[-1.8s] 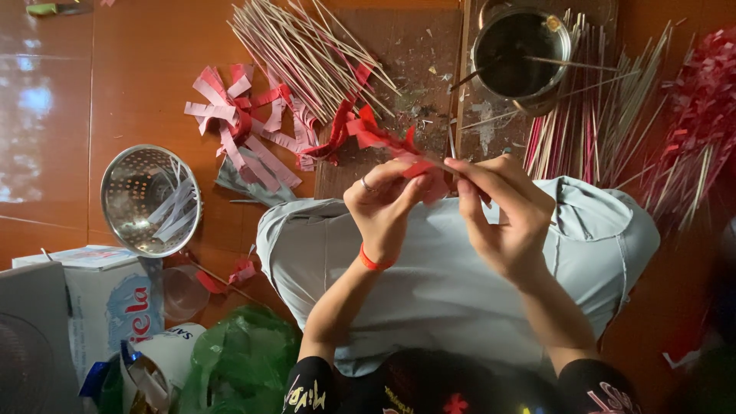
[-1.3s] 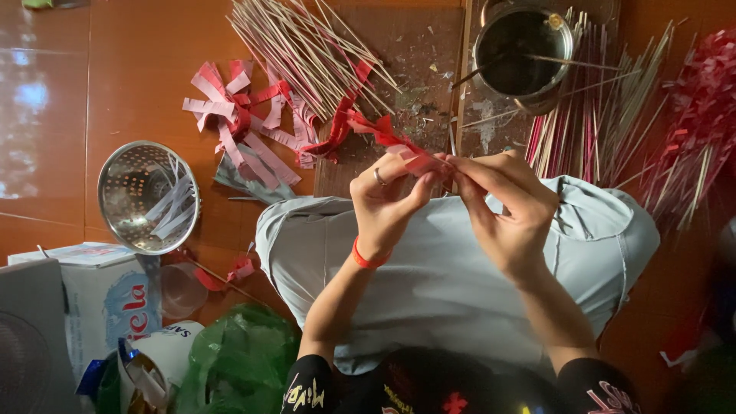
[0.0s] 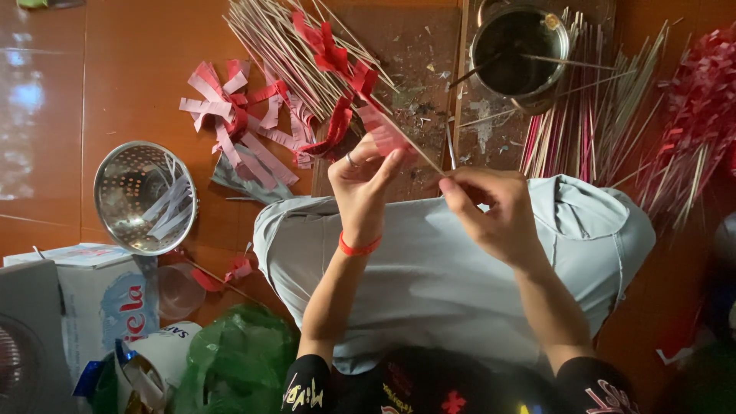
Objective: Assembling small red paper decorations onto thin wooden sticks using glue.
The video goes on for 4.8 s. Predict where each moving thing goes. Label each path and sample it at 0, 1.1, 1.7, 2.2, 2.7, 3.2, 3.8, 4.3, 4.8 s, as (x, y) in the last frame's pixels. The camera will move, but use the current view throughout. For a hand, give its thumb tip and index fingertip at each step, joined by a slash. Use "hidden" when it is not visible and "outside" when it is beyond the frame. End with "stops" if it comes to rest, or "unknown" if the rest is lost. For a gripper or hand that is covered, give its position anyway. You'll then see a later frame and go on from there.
wooden stick wrapped with red paper fringe: (385, 117) (388, 117) (376, 117) (373, 116) (383, 118) (390, 125) (393, 130) (343, 113) (347, 116)
left hand: (398, 153)/(400, 152) (404, 147)/(404, 136) (395, 143)/(396, 136) (386, 139)/(389, 134) (394, 140)/(392, 125) (390, 137)/(390, 127) (396, 140)/(401, 136) (355, 124)/(359, 118) (363, 131)/(368, 127)
right hand: (446, 184)/(441, 187) (445, 169)/(436, 159) (432, 178)/(424, 158) (436, 182)/(421, 172) (439, 173)/(432, 154) (443, 155)/(445, 141) (451, 155)/(449, 140) (513, 51)/(504, 71) (508, 59)/(520, 94)

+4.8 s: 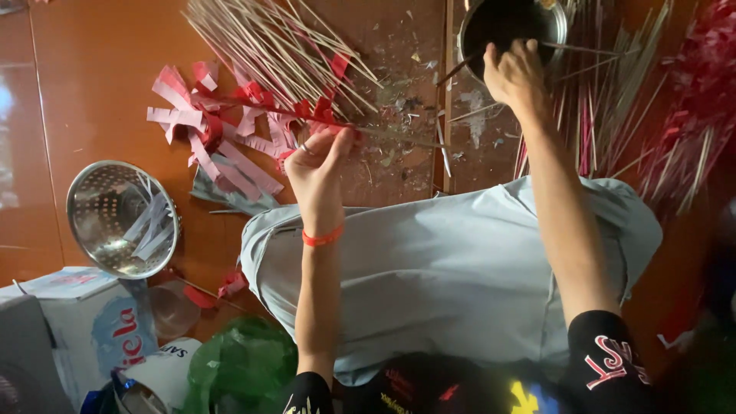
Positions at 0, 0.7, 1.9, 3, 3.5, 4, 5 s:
wooden stick wrapped with red paper fringe: (324, 121) (369, 121) (346, 115) (370, 98) (387, 108) (378, 130) (682, 86)
left hand: (343, 135)/(347, 130) (362, 130)/(369, 122) (349, 128)/(358, 117) (311, 147)/(362, 134) (316, 130)/(341, 152) (402, 145)/(408, 139) (412, 170)/(405, 166)
right hand: (489, 46)/(503, 81) (415, 163)/(388, 133) (407, 148)/(402, 126) (414, 120)/(412, 103) (457, 149)/(454, 137) (447, 169)/(446, 153) (672, 132)/(658, 135)

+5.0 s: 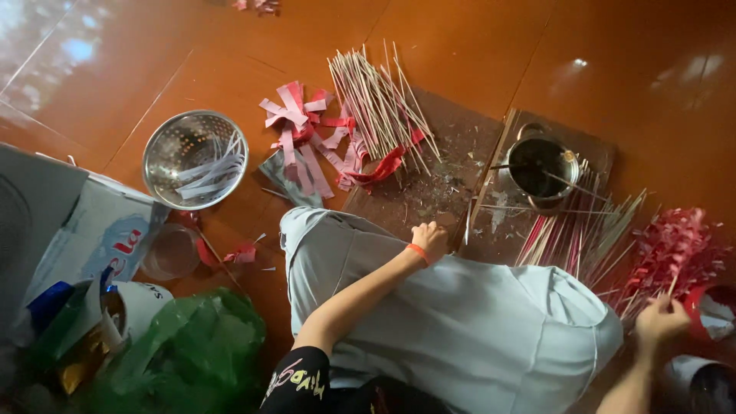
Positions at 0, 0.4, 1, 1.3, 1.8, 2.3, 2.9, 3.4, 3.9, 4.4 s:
thin red-dyed wooden stick: hidden hidden hidden hidden hidden hidden (613, 220) (587, 199) (574, 208) (579, 219)
left hand: (443, 242)/(437, 237) (440, 235)/(436, 235) (441, 240)/(436, 235) (434, 235)/(430, 232) (442, 236)/(438, 228) (440, 241)/(437, 229) (432, 233)/(429, 222) (431, 234)/(424, 231) stops
right hand: (665, 298)/(652, 297) (625, 272)/(601, 266) (567, 254)/(573, 245) (536, 235)/(545, 245) (545, 247)/(547, 244) (549, 228)/(566, 223) (616, 212)/(617, 202) (586, 194)/(575, 189) (566, 195)/(554, 197) (581, 213)/(571, 207)

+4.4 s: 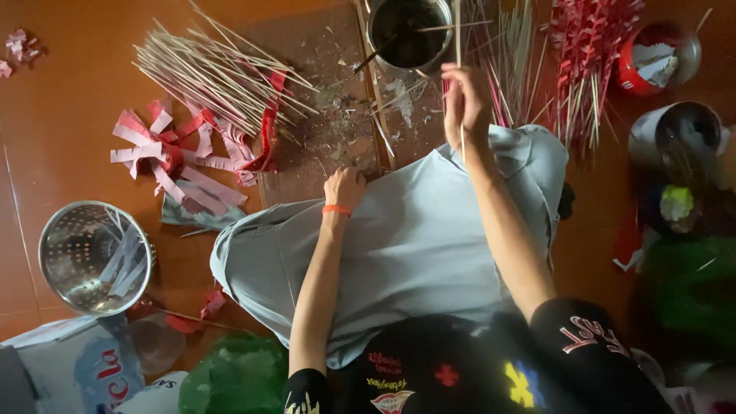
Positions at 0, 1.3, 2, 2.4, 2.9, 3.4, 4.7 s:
thin red-dyed wooden stick: (460, 83) (350, 194) (369, 179) (368, 168) (367, 164) (365, 167) (398, 115)
red fringed paper strip: hidden hidden hidden hidden (250, 142) (176, 134) (336, 133)
left hand: (361, 173)/(356, 176) (326, 155)/(344, 158) (294, 176)/(285, 179) (276, 163)/(256, 156) (253, 150)/(245, 149) (190, 135)/(183, 135) (343, 179)/(325, 132)
right hand: (456, 78)/(448, 75) (372, 149)/(367, 121) (355, 177)/(345, 189) (358, 173)/(350, 186) (355, 172)/(349, 183) (357, 165)/(347, 177) (351, 167)/(351, 110)

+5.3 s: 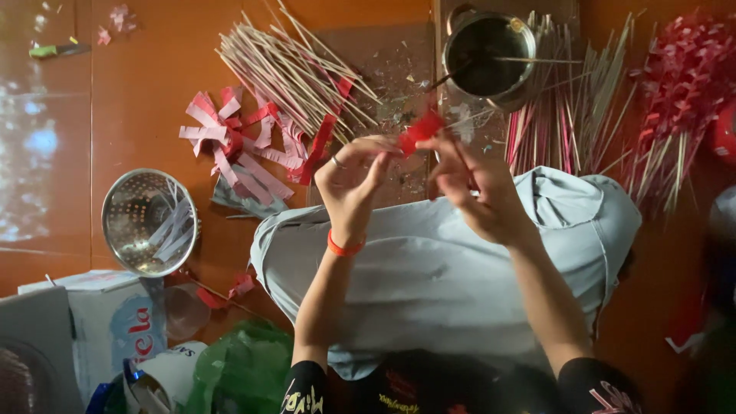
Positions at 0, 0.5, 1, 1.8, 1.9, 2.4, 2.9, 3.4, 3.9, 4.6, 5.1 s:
thin red-dyed wooden stick: (457, 149) (417, 188) (419, 190) (426, 194) (431, 194) (434, 188) (432, 204) (430, 200) (439, 208) stops
red fringed paper strip: (419, 133) (370, 156) (367, 170) (386, 167) (379, 178) (360, 174) (371, 191) (378, 183) (387, 185) (379, 186) (386, 192)
left hand: (390, 157)/(391, 154) (350, 168)/(348, 158) (357, 179)/(351, 166) (369, 191)/(348, 177) (365, 194)/(344, 187) (356, 187)/(352, 178) (360, 189)/(352, 165) (361, 199)/(357, 188) (363, 201)/(351, 203) (361, 198)/(358, 195) (366, 198)/(365, 183)
right hand: (438, 180)/(429, 142) (434, 200)/(418, 181) (431, 198)/(417, 181) (421, 198)/(413, 182) (425, 192)/(417, 175) (437, 193)/(424, 175) (427, 207)/(414, 191) (428, 202)/(416, 186) (419, 211)/(411, 193) (424, 208)/(413, 189) (425, 208)/(413, 191)

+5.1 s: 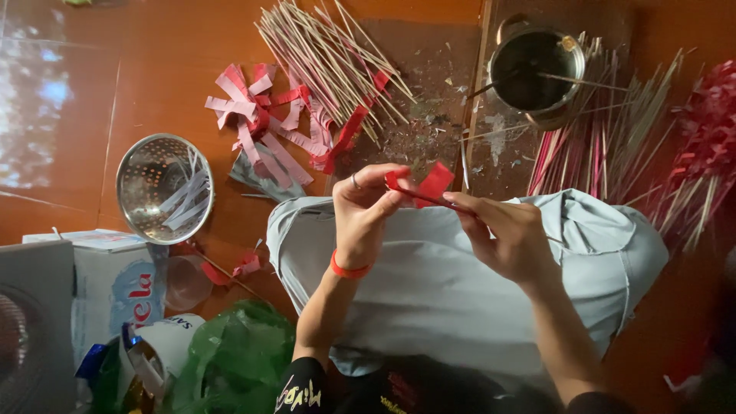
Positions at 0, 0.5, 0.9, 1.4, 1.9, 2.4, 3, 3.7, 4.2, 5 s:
thin red-dyed wooden stick: (469, 212) (463, 210) (463, 209) (470, 210) (478, 208) (478, 206) (483, 197) (477, 198) (478, 193) (465, 186)
red fringed paper strip: (423, 189) (411, 180) (406, 185) (411, 190) (420, 180) (429, 191) (428, 177) (424, 170) (429, 167) (407, 155)
left hand: (401, 191)/(403, 175) (399, 187)/(401, 184) (394, 186)/(401, 179) (410, 193)/(412, 161) (426, 194)/(431, 192) (423, 180)/(422, 164) (431, 185)/(427, 180) (434, 182)/(430, 165) (439, 180)/(437, 163) (420, 168)/(418, 158)
right hand: (460, 211)/(451, 192) (460, 213)/(447, 192) (456, 210)/(448, 191) (461, 209)/(454, 192) (469, 205)/(462, 189) (470, 198)/(469, 186) (472, 204)/(474, 186) (468, 194)/(468, 181) (465, 190)/(466, 171) (476, 197)/(470, 179)

